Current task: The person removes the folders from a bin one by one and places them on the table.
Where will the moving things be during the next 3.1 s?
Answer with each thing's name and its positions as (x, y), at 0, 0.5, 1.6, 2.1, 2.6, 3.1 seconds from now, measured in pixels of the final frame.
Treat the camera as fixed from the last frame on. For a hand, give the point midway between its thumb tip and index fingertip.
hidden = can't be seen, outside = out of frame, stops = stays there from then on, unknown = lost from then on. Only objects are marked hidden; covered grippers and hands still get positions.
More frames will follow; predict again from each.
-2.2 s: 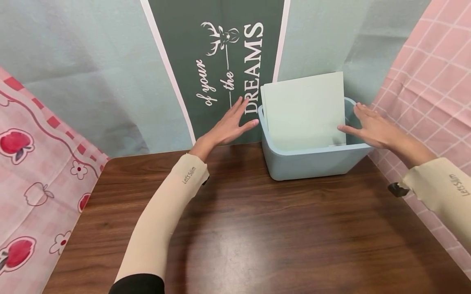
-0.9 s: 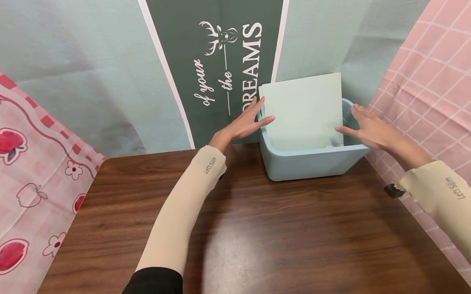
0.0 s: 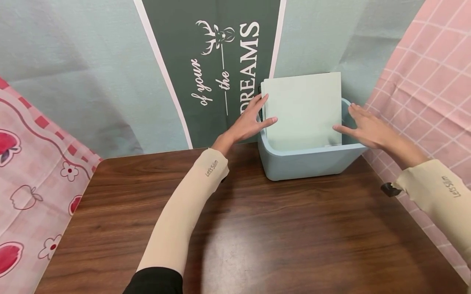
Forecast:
pale green folder: (302, 116) (304, 116) (310, 115) (308, 115) (303, 111) (296, 98)
left hand: (278, 105) (283, 102) (300, 113) (295, 112) (290, 110) (284, 97)

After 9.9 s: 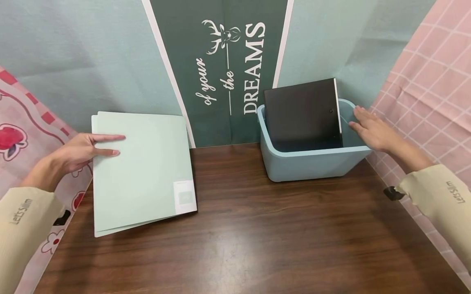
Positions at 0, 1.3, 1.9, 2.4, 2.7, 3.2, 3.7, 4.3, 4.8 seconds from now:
pale green folder: (143, 170) (124, 184) (120, 185) (120, 186) (122, 188) (124, 190) (125, 194) stops
left hand: (122, 145) (113, 159) (108, 159) (109, 163) (110, 165) (109, 168) (111, 171) (115, 158) (124, 151)

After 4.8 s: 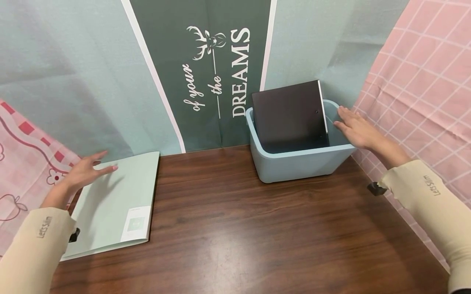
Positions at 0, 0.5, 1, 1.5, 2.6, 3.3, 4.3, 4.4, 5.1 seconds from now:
left hand: (111, 159) (126, 155) (144, 149) (157, 146) (184, 137) (201, 130) (228, 119) (231, 118) (248, 110)

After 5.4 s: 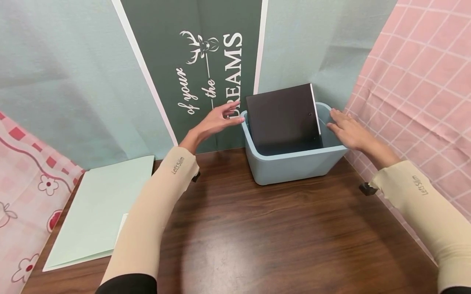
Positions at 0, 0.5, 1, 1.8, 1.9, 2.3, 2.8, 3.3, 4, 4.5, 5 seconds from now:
black folder: (283, 123) (283, 123) (283, 123) (287, 123) (287, 123) (287, 122) (289, 121) (291, 120) (283, 118) (276, 116) (272, 112)
left hand: (246, 109) (248, 106) (254, 104) (267, 102) (270, 103) (274, 104) (279, 108) (282, 114) (276, 109) (270, 107) (265, 104)

